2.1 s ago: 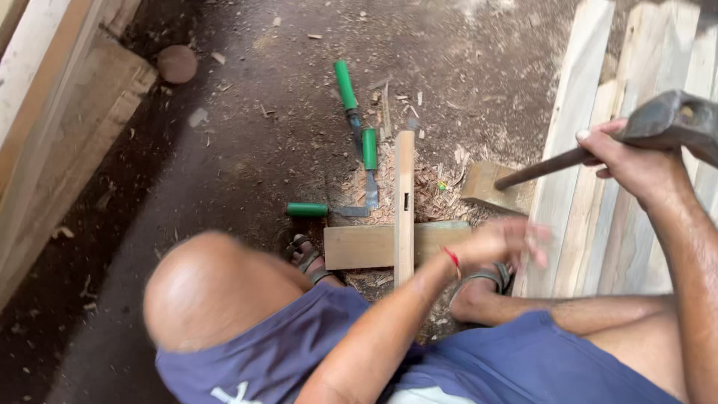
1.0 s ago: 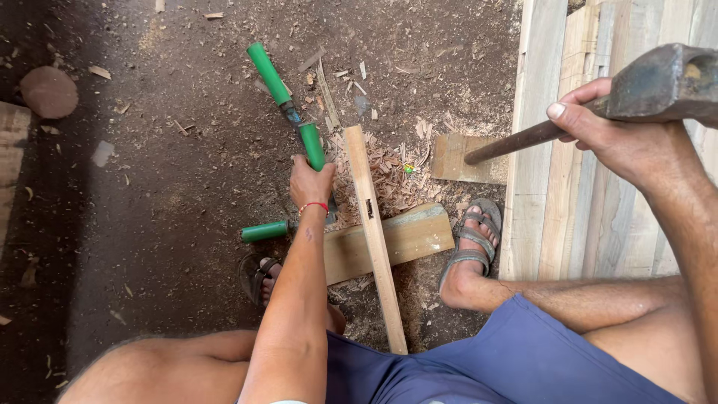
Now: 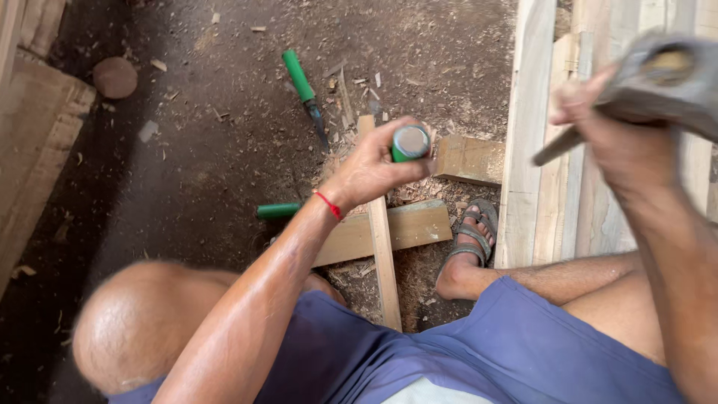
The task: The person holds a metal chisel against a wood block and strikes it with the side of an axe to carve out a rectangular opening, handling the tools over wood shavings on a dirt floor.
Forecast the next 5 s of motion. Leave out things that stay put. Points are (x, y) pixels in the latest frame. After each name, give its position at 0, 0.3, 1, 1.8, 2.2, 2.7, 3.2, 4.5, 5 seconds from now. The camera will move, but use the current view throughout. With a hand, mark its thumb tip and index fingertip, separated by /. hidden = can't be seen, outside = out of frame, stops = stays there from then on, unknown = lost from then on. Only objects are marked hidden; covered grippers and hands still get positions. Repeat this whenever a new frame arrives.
steel adze-style axe with dark handle: (634, 99) (668, 123) (663, 113) (644, 114) (635, 117) (619, 126) (619, 134) (593, 151) (576, 159)
green-handled metal chisel: (406, 151) (413, 167) (408, 172) (405, 165) (409, 170) stops
left hand: (435, 168)/(430, 147) (423, 190)/(434, 168) (417, 196)/(429, 178) (416, 191)/(424, 172) (417, 183)/(428, 160) (423, 192)/(436, 169) (421, 197)/(437, 175) stops
right hand: (559, 101)/(573, 109) (606, 101)/(626, 115) (604, 89)/(621, 110) (568, 102)/(589, 114) (548, 115)/(574, 112) (527, 126)/(554, 120) (525, 130)/(550, 121) (495, 149)/(512, 139) (476, 163)/(491, 151)

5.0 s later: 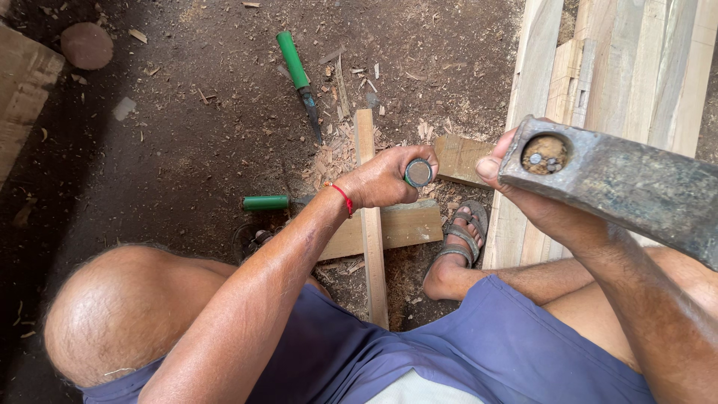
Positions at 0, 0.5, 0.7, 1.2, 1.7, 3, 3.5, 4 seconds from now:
steel adze-style axe with dark handle: (583, 174) (520, 169) (499, 170) (476, 180) (487, 179) (513, 170) (570, 160) (552, 149)
green-handled metal chisel: (414, 175) (411, 177) (408, 177) (399, 174) (397, 176) (392, 184) (408, 149) (406, 174)
left hand: (414, 199)/(431, 176) (412, 200)/(432, 175) (409, 198)/(437, 169) (415, 200)/(432, 172) (408, 200)/(424, 170) (404, 207)/(406, 183) (424, 169)/(429, 138) (410, 197)/(422, 178)
right hand: (481, 170)/(497, 159) (454, 185)/(464, 151) (449, 184)/(451, 159) (441, 183)/(442, 166) (437, 183)/(437, 165) (450, 169)/(461, 150) (471, 161)/(498, 140) (466, 171)/(477, 171)

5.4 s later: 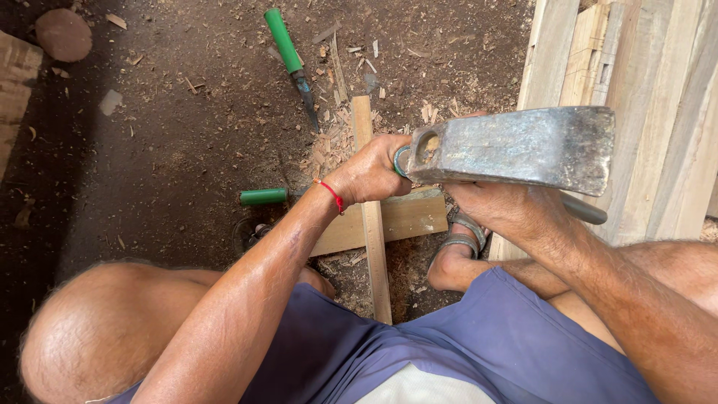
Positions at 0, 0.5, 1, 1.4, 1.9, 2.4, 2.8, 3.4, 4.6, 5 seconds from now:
steel adze-style axe with dark handle: (505, 151) (498, 149) (493, 149) (482, 165) (465, 184) (475, 181) (466, 180) (559, 133) (495, 176) (489, 172)
green-handled metal chisel: (401, 163) (399, 164) (399, 166) (396, 167) (389, 166) (382, 166) (379, 167) (413, 154) (393, 174) (395, 172)
left hand: (405, 186)/(416, 169) (405, 188)/(412, 170) (406, 190)/(414, 173) (410, 191)/(419, 173) (412, 189)/(410, 177) (399, 191)/(403, 177) (392, 195)/(402, 178) (425, 182)/(435, 153) (398, 197)/(406, 183) (400, 192)/(409, 179)
right hand: (436, 169)/(445, 142) (440, 174)/(446, 152) (438, 174)/(442, 155) (430, 182)/(430, 155) (427, 198)/(424, 169) (425, 185)/(420, 153) (420, 190)/(419, 173) (452, 140)/(474, 110) (434, 175)/(441, 164) (427, 185)/(426, 166)

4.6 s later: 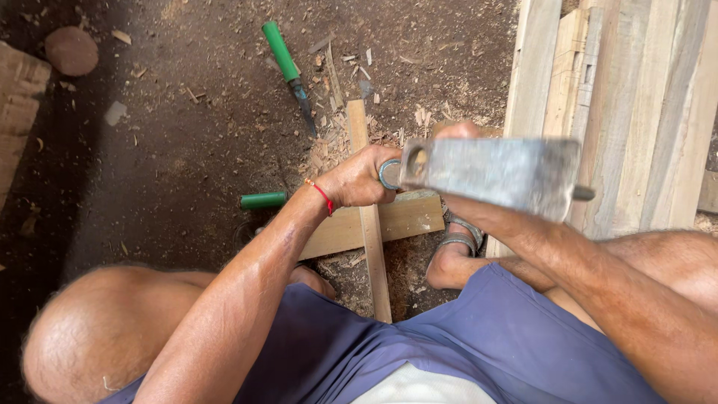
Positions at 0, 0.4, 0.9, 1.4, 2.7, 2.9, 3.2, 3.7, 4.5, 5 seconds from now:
steel adze-style axe with dark handle: (485, 173) (480, 169) (467, 164) (431, 174) (507, 121) (483, 156) (458, 162) (454, 175) (536, 97) (512, 129)
green-handled metal chisel: (388, 175) (391, 172) hidden hidden (390, 166) (390, 174) (375, 165) (366, 179) (385, 155) (393, 171)
left hand: (394, 197)/(401, 183) (396, 192)/(404, 179) (395, 192)/(404, 179) (389, 190)/(400, 172) (395, 187)/(404, 168) (394, 192)/(403, 175) (389, 188)/(408, 165) (387, 196)/(398, 173) (396, 176)/(404, 155) (393, 189)/(408, 168)
right hand: (425, 174)/(432, 162) (421, 184)/(419, 166) (428, 169)/(425, 150) (406, 180)/(403, 165) (439, 153)/(448, 137) (427, 165)/(432, 152) (424, 183)/(420, 151) (411, 174)/(403, 169) (462, 137)/(471, 118) (440, 162)/(441, 143)

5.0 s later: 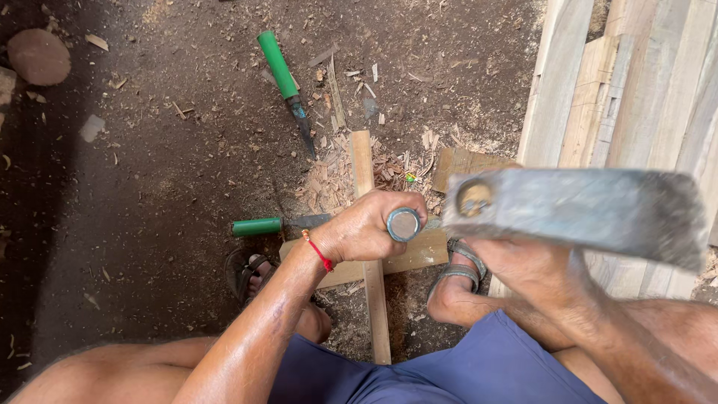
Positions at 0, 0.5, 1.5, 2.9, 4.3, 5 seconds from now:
steel adze-style axe with dark handle: (550, 210) (477, 247) (563, 201) (623, 202) (618, 207) (608, 227)
green-handled metal chisel: (402, 226) (392, 223) (382, 194) (367, 221) (369, 231) (374, 233)
left hand: (400, 246)/(419, 224) (397, 244)/(413, 228) (420, 215)/(406, 199) (396, 232)/(379, 200) (383, 251)/(391, 235) (386, 253)/(394, 238)
right hand: (459, 233)/(462, 215) (439, 238)/(438, 224) (452, 208)/(482, 184) (542, 218)/(538, 205) (541, 228)/(534, 209) (527, 248)/(521, 224)

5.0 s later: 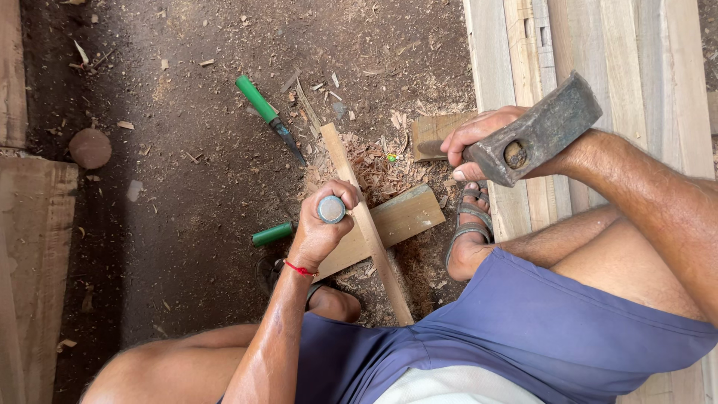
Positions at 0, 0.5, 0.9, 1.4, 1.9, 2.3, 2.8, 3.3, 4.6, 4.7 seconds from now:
steel adze-style axe with dark handle: (518, 141) (502, 153) (452, 174) (449, 166) (436, 175) (434, 168) (427, 171) (418, 194) (453, 162) (451, 161)
left hand: (350, 223)/(348, 208) (352, 222)/(350, 206) (353, 222)/(350, 207) (354, 221)/(350, 208) (370, 212)/(364, 198) (373, 207)/(364, 197) (372, 200)/(362, 191) (371, 198)/(366, 185) (377, 196)/(373, 188) (373, 191)/(369, 184)
right hand: (454, 181)/(452, 165) (434, 204)/(445, 179) (435, 215)/(414, 158) (420, 188)/(398, 156) (378, 188)/(379, 180) (374, 184)/(377, 181) (382, 185)/(374, 176) (373, 184)/(374, 183) (397, 173)/(392, 170) (387, 180)/(381, 175)

